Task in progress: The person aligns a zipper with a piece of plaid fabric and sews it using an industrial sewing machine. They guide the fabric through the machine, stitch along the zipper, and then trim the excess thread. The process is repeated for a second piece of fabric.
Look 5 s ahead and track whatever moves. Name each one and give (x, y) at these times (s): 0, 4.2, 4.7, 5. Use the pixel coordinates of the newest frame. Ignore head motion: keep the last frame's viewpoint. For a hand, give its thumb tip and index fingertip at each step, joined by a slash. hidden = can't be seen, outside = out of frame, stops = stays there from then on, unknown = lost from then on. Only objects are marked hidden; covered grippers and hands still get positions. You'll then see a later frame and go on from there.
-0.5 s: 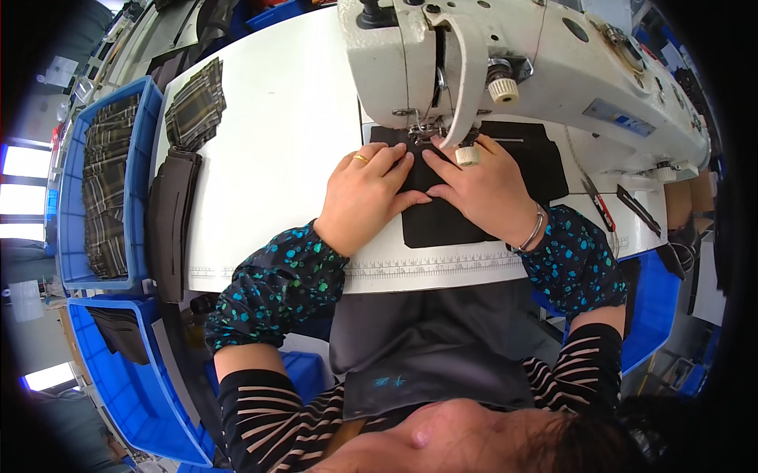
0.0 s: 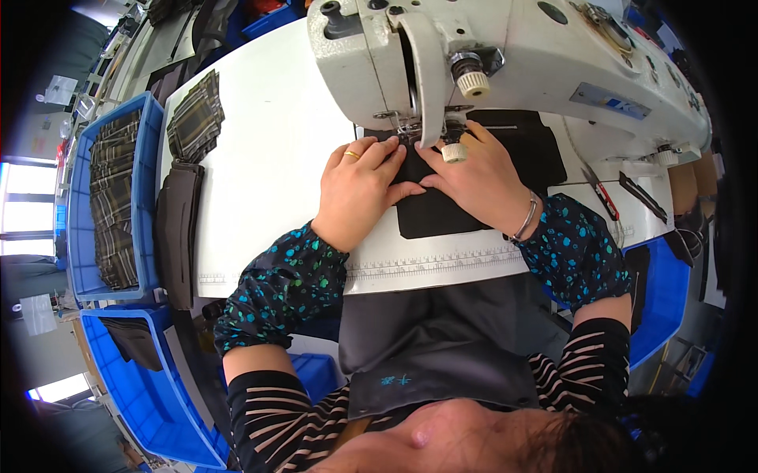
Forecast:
sewing machine handwheel: (703, 130) (683, 145) hidden hidden
left hand: (414, 190)/(399, 151) (398, 193)/(391, 153) (410, 185)/(396, 150) (414, 185)/(399, 150)
right hand: (427, 185)/(434, 160) (683, 146)/(678, 135) (533, 149)/(548, 152) (462, 101)/(467, 95)

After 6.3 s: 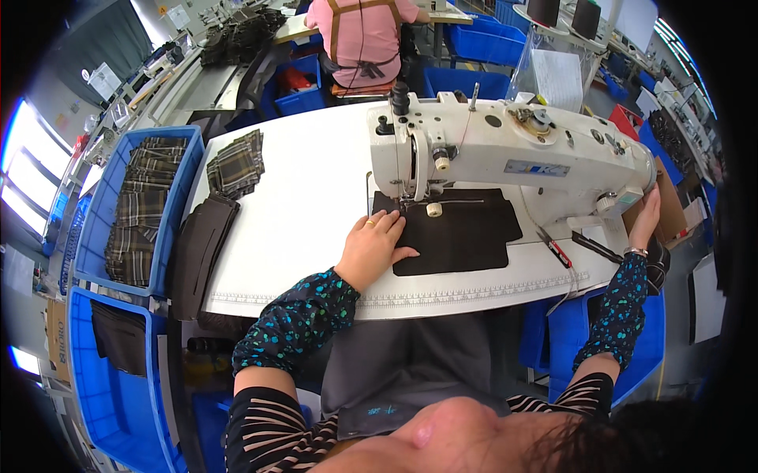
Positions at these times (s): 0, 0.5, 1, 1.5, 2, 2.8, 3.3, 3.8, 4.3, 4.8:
dark brown zippered panel with plaid lining: (451, 229) (457, 285) (448, 304) (440, 309) (430, 312) (422, 306) (407, 323) (431, 350) (414, 356) (396, 360)
red-handled thread snips: (555, 250) (555, 250) (555, 250) (555, 251) (431, 250) (508, 231) (528, 235) stops
left hand: (414, 252)/(401, 220) (422, 312)/(418, 277) (407, 334)/(406, 304) (400, 286)/(384, 256) (402, 283)/(387, 267) (369, 284)/(355, 277) (396, 314)/(382, 281) (420, 329)/(414, 324) (410, 330)/(410, 323) (396, 330)/(399, 323)
right hand: (655, 190)/(654, 181) (653, 144)/(652, 142) (663, 154)/(663, 150) (554, 255)/(556, 241) (438, 258)/(430, 245) (491, 239)/(499, 220) (449, 314)/(460, 307) (481, 310)/(468, 313) (415, 364)/(426, 321) (415, 340)/(418, 329)

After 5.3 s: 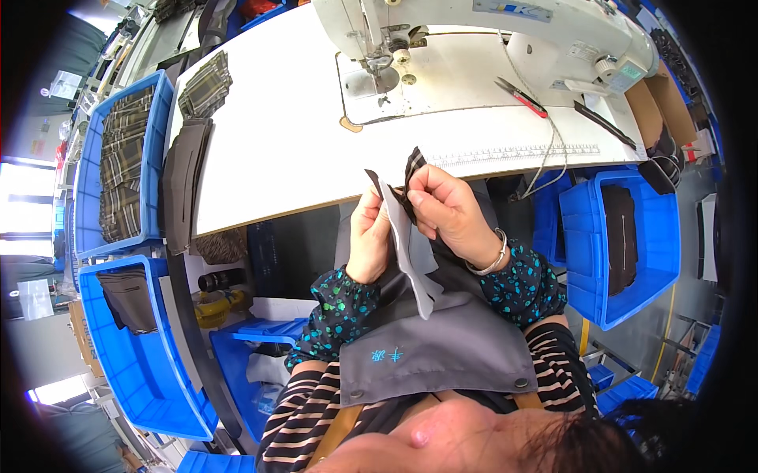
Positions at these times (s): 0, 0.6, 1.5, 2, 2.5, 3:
dark brown zippered panel with plaid lining: (405, 232) (443, 218) (436, 221) (486, 222) (655, 245) (618, 230)
left hand: (392, 202)/(399, 196) (409, 200)/(412, 203) (409, 202)/(410, 202) (453, 241)/(449, 224) (412, 235)/(409, 224) (379, 231)/(375, 223)
right hand: (410, 195)/(414, 201) (428, 192)/(421, 198) (501, 143)/(498, 129) (517, 214)/(522, 214) (668, 272)/(672, 271) (632, 219)/(638, 216)

